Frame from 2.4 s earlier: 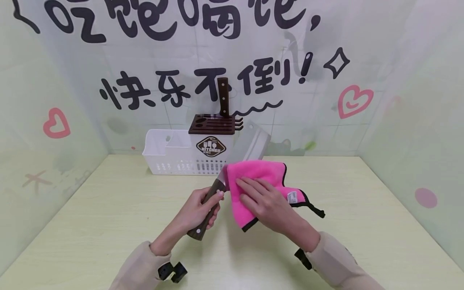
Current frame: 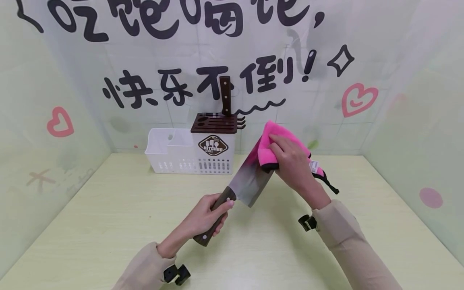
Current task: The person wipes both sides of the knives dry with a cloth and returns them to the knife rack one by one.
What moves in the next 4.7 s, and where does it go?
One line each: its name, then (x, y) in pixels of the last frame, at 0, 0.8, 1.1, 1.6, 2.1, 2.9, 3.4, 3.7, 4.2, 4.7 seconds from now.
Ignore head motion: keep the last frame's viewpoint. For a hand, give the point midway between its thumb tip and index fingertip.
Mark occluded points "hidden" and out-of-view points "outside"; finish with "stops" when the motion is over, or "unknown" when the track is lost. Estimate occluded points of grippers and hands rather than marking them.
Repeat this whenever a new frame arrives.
steel cleaver with wooden handle: (241, 184) (241, 184) (241, 184) (241, 182) (238, 180) (229, 184) (232, 181) (238, 181) stops
pink cloth with black trim: (281, 146) (275, 152) (280, 149) (275, 158) (270, 162) (261, 179) (264, 174) (271, 164) (277, 158) (278, 157)
left hand: (226, 207) (226, 206) (226, 206) (226, 205) (226, 204) (223, 194) (223, 196) stops
right hand: (261, 154) (254, 162) (263, 155) (258, 163) (248, 173) (235, 190) (240, 183) (247, 174) (257, 166) (259, 166)

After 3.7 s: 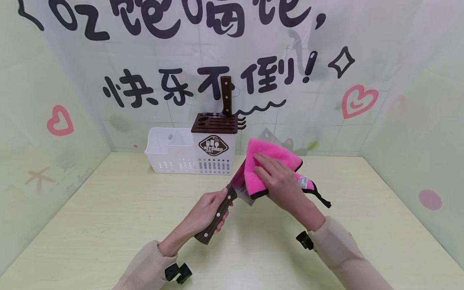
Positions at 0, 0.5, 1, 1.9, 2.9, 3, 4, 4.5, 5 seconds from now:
steel cleaver with wooden handle: (239, 181) (240, 182) (240, 181) (235, 179) (227, 176) (227, 176) (234, 178) stops
pink cloth with black trim: (271, 164) (277, 158) (279, 158) (267, 172) (259, 188) (259, 188) (272, 167) (279, 161) (284, 157)
left hand: (224, 198) (224, 199) (223, 198) (222, 196) (218, 191) (218, 191) (219, 195) (220, 199) (217, 199)
right hand: (248, 175) (257, 167) (260, 167) (242, 184) (234, 196) (234, 196) (251, 178) (261, 170) (269, 164)

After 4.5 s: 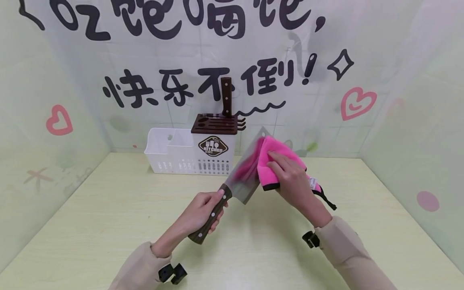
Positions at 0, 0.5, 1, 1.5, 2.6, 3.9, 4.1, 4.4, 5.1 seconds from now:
pink cloth with black trim: (278, 162) (284, 159) (287, 158) (299, 153) (282, 166) (262, 190) (260, 193) (259, 193) (264, 185)
left hand: (219, 199) (217, 200) (217, 204) (218, 209) (209, 204) (214, 202) stops
right hand: (260, 171) (269, 165) (276, 165) (293, 156) (267, 174) (240, 197) (237, 199) (237, 202) (245, 191)

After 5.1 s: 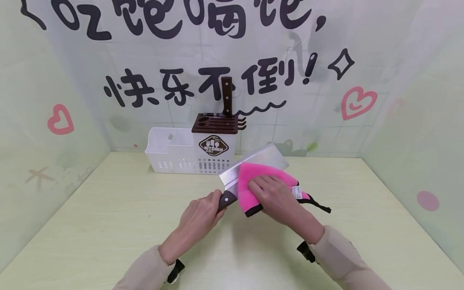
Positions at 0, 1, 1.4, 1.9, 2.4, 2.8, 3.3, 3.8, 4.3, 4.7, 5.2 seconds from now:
steel cleaver with wooden handle: (233, 183) (237, 186) (237, 187) (238, 187) (239, 186) (237, 186) (231, 187) (229, 187) (227, 204) (229, 190) (236, 189)
pink cloth with black trim: (265, 184) (284, 165) (288, 164) (284, 164) (278, 170) (271, 178) (262, 188) (260, 188) (254, 183) (257, 179) (266, 173)
right hand: (245, 190) (269, 172) (273, 169) (270, 171) (257, 177) (248, 186) (238, 195) (236, 195) (231, 193) (234, 188) (244, 181)

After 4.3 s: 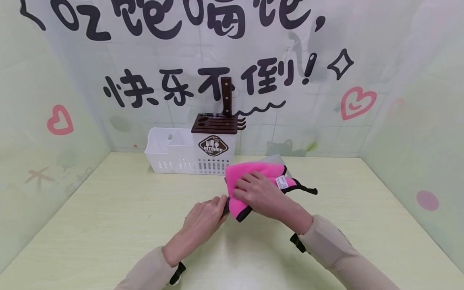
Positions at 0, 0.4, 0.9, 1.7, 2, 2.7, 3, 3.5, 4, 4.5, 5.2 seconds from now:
steel cleaver with wooden handle: (227, 204) (229, 190) (235, 189) (236, 185) (235, 185) (235, 185) (235, 186) (235, 185) (236, 186) (233, 186) (228, 187)
pink cloth with black trim: (254, 184) (257, 179) (266, 173) (278, 164) (281, 161) (286, 161) (288, 162) (284, 164) (275, 169) (266, 174) (256, 180)
right hand: (231, 193) (234, 188) (244, 181) (258, 169) (261, 169) (266, 166) (268, 167) (263, 169) (252, 176) (242, 180) (233, 189)

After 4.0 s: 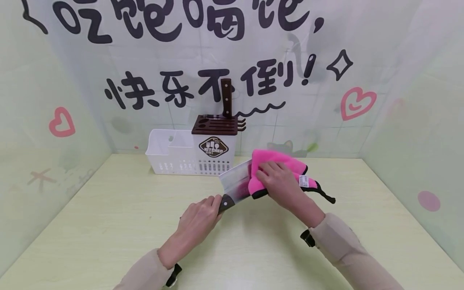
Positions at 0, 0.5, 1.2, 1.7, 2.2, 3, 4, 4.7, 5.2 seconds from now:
steel cleaver with wooden handle: (236, 187) (233, 187) (228, 188) (226, 197) (232, 185) (236, 185) stops
pink cloth with black trim: (276, 170) (266, 175) (257, 181) (252, 182) (259, 179) (275, 170) (283, 166) (278, 169) (269, 176)
right hand: (252, 176) (242, 181) (233, 190) (232, 193) (239, 190) (254, 179) (262, 175) (256, 178) (246, 185)

